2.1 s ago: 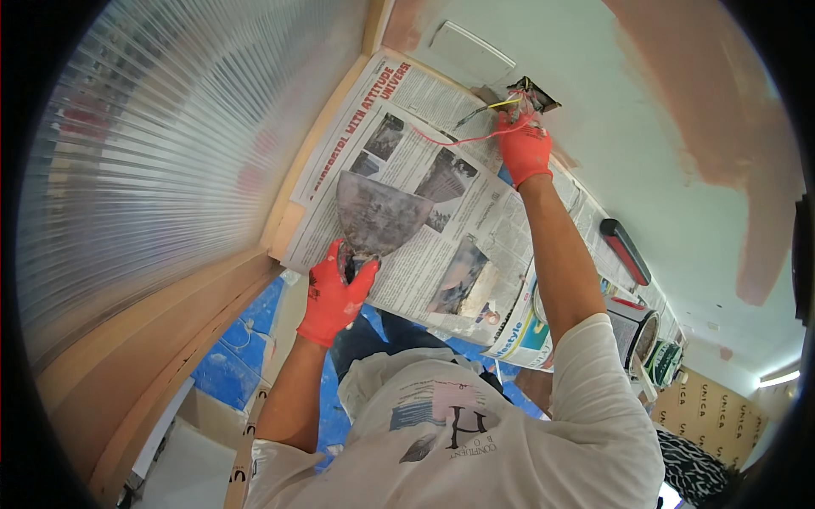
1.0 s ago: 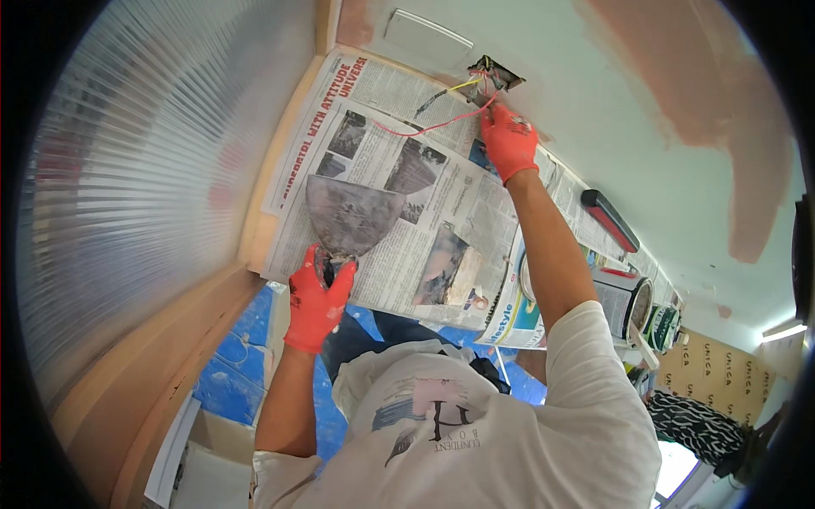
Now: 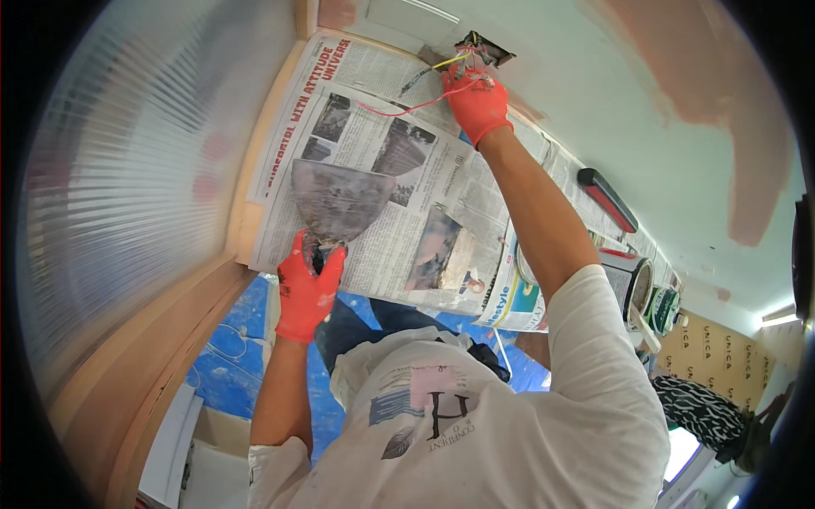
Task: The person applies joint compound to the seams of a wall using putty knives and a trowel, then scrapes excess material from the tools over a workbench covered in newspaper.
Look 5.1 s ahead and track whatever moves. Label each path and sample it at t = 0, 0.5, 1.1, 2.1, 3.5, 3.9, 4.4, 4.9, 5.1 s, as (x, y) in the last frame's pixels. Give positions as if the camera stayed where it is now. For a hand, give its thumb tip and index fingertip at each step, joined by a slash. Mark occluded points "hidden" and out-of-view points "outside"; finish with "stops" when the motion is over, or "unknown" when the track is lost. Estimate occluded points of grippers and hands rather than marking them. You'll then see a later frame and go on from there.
narrow putty knife with yellow handle: (442, 66) (493, 107) (453, 73) (536, 121) (440, 67) (479, 99) (457, 71) (532, 121) (542, 129)
right hand: (450, 75)/(455, 77) (496, 120)/(505, 123) (458, 83)/(465, 86) (538, 129)/(546, 137) (444, 80)/(454, 86) (484, 110)/(492, 113) (460, 82)/(467, 86) (534, 126)/(541, 135) (546, 136)/(551, 144)

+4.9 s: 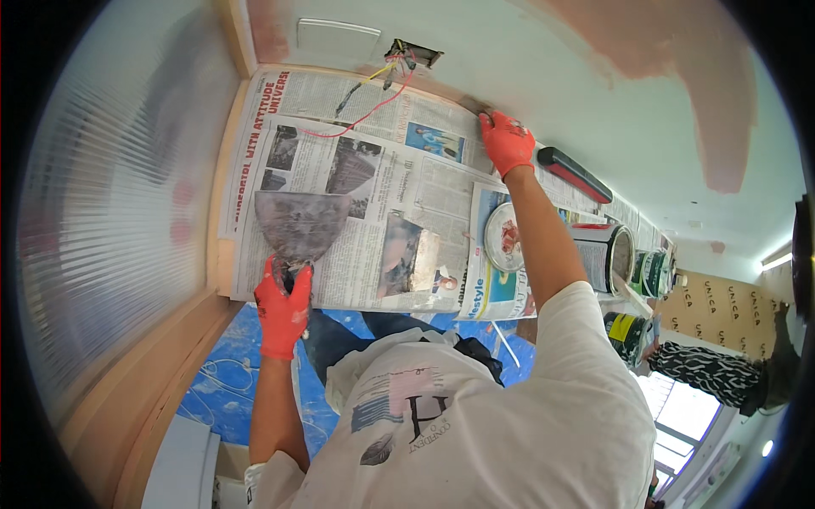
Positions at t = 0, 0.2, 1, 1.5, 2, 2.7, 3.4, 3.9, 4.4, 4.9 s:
wide metal putty knife: (299, 233) (298, 234) (396, 297) (288, 223) (292, 230) (285, 226) (307, 228) (452, 283) (463, 302) (361, 327)
narrow putty knife with yellow handle: (481, 112) (494, 118) (462, 288) (413, 114) (383, 86) (486, 115) (510, 207) (506, 297) (528, 299) (423, 346)
left hand: (306, 269)/(287, 256) (308, 271)/(289, 257) (360, 316)/(363, 292) (290, 258)/(280, 241) (293, 267)/(275, 249) (287, 262)/(277, 244) (296, 274)/(291, 253) (424, 313)/(412, 283) (431, 330)/(435, 313) (311, 353)/(321, 324)
right hand: (484, 117)/(493, 124) (498, 125)/(506, 132) (481, 292)/(462, 279) (412, 123)/(426, 124) (384, 92)/(396, 96) (488, 118)/(499, 128) (513, 226)/(514, 204) (499, 296)/(501, 273) (515, 310)/(494, 295) (408, 367)/(405, 331)

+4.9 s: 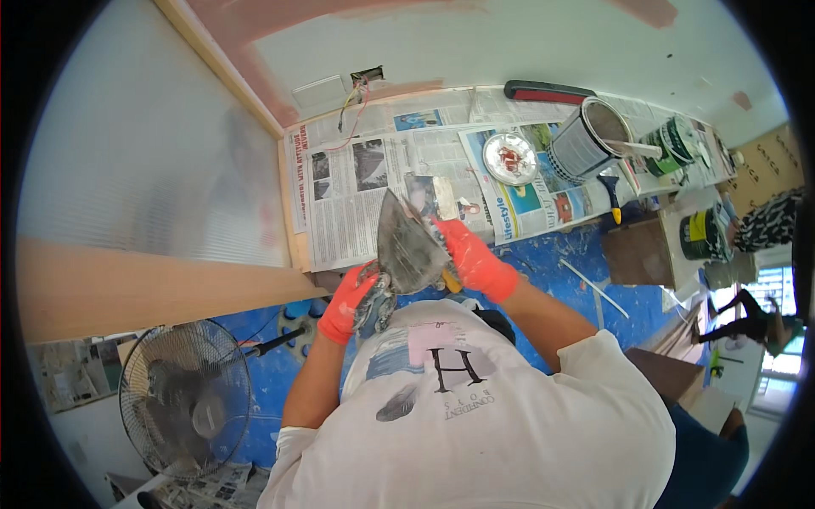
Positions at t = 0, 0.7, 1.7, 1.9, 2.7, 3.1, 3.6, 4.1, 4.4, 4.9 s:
wide metal putty knife: (404, 252) (356, 238) (377, 189) (364, 183) (344, 202) (350, 205) (340, 219) (348, 228) (346, 233) (340, 233)
narrow putty knife with yellow handle: (436, 232) (465, 241) (489, 180) (476, 187) (470, 196) (477, 202) (472, 194) (484, 97) (449, 111) (451, 103)
left hand: (368, 277)/(376, 263) (331, 259)/(353, 282) (363, 213)/(388, 235) (350, 211)/(373, 234) (330, 228)/(352, 245) (346, 233)/(358, 235) (345, 242)/(348, 238) (353, 252)/(345, 254) (353, 254)/(346, 258) (347, 256)/(337, 257)
right hand: (430, 251)/(419, 225) (454, 256)/(459, 246) (488, 189)/(484, 170) (474, 200)/(471, 185) (466, 217)/(467, 195) (483, 220)/(480, 193) (470, 200)/(471, 186) (481, 109)/(481, 92) (454, 118)/(449, 115) (461, 115)/(449, 106)

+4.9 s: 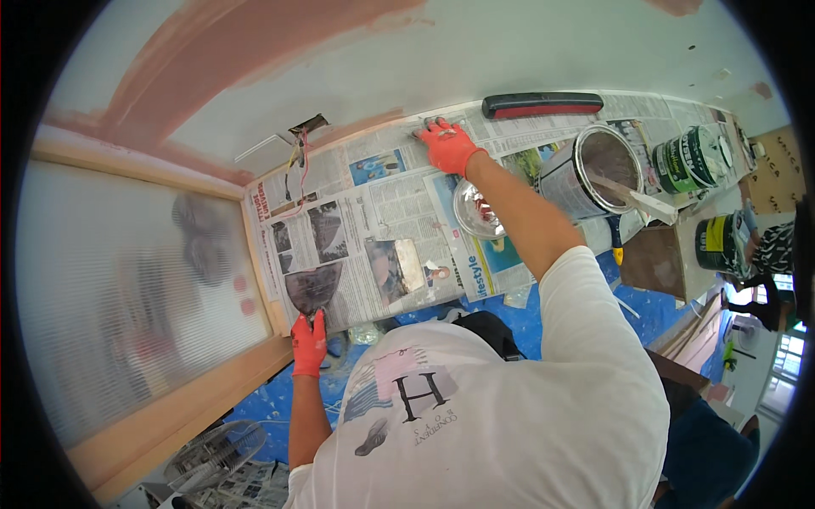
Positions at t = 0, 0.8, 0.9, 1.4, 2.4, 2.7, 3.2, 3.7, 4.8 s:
wide metal putty knife: (313, 293) (312, 298) (316, 293) (307, 300) (346, 322) (343, 328) (319, 295) (308, 275) (352, 296)
narrow putty knife with yellow handle: (423, 129) (417, 226) (427, 240) (412, 268) (350, 283) (357, 284) (397, 263) (381, 287) (367, 291)
left hand: (321, 317)/(314, 315) (320, 326)/(310, 326) (322, 317)/(314, 319) (314, 332)/(311, 318) (331, 365)/(333, 346) (327, 363)/(334, 352) (313, 331)/(327, 319) (310, 313)/(319, 307) (334, 331)/(338, 312)
right hand: (434, 143)/(421, 131) (416, 239)/(410, 213) (428, 253)/(423, 226) (412, 279)/(402, 252) (371, 299)/(341, 276) (388, 308)/(360, 284) (407, 279)/(398, 258) (409, 305)/(380, 284) (378, 302)/(368, 282)

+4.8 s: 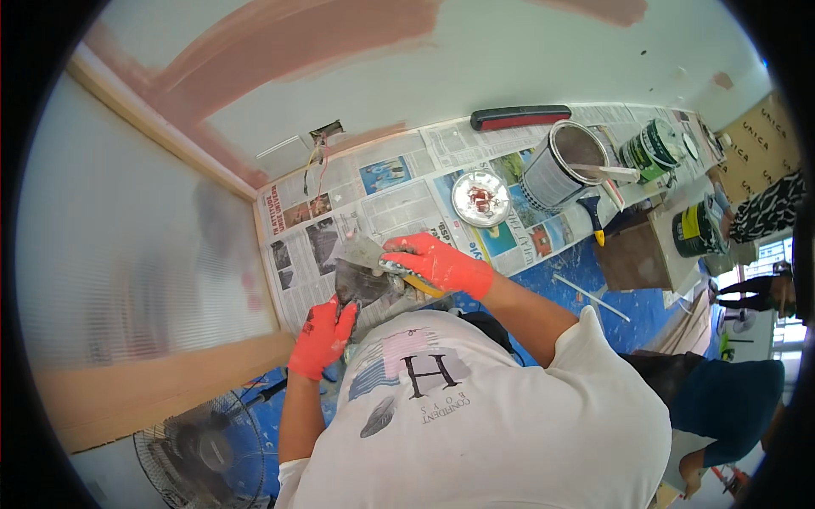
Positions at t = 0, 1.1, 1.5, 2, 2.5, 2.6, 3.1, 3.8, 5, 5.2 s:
wide metal putty knife: (362, 285) (335, 273) (332, 272) (356, 248) (319, 272) (321, 271) (330, 273) (323, 267) (316, 261) (319, 260)
narrow putty knife with yellow handle: (383, 263) (516, 257) (488, 226) (421, 183) (378, 189) (366, 174) hidden hidden hidden hidden
left hand: (344, 320)/(348, 302) (346, 301)/(314, 292) (341, 305)/(312, 298) (348, 292)/(342, 271) (324, 306)/(322, 298) (327, 305)/(324, 299) (331, 302)/(322, 293) (327, 277)/(324, 266) (322, 263)/(319, 252) (323, 262)/(320, 252)
right hand: (396, 271)/(383, 257) (510, 257)/(508, 253) (493, 236)/(487, 219) (425, 197)/(416, 177) (380, 200)/(371, 184) (363, 185)/(354, 170) unknown

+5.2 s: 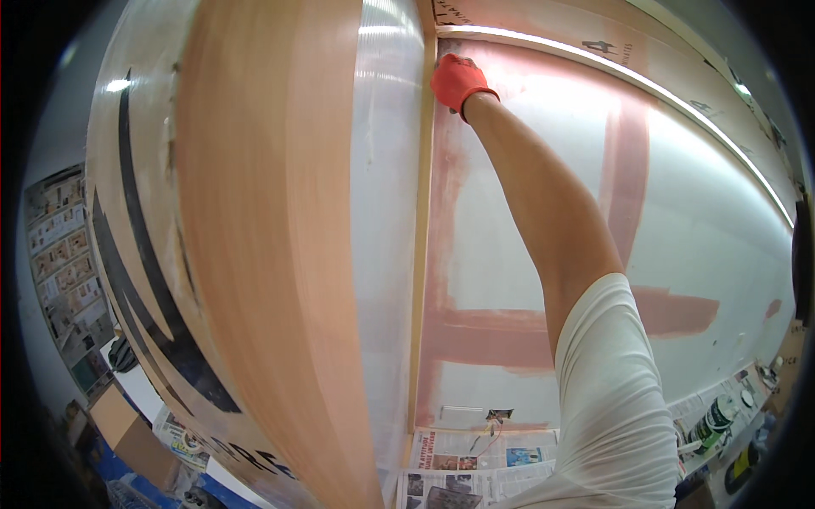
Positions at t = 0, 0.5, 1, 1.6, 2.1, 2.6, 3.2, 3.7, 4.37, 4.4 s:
wide metal putty knife: (451, 499) (449, 500) (449, 503) (476, 503) (483, 488) (505, 476) (533, 483) (514, 479) (506, 488) (507, 488)
narrow putty knife with yellow handle: (450, 51) (452, 59) (491, 337) (510, 488) (511, 504) (528, 494) (570, 476) (544, 488) (554, 493) (553, 494)
left hand: (459, 501)/(451, 494) (458, 504)/(450, 496) (458, 506)/(450, 498) outside outside/(464, 497) (493, 502)/(488, 486) (518, 504)/(510, 489) (515, 501)/(494, 486) outside/(493, 497) outside/(494, 497)
right hand: (442, 80)/(443, 78) (443, 86)/(447, 82) (497, 359)/(491, 335) (515, 496)/(503, 486) (526, 508)/(513, 500) (535, 502)/(524, 491) (565, 487)/(556, 471) (554, 497)/(547, 489) (564, 495)/(554, 498) (564, 496)/(554, 499)

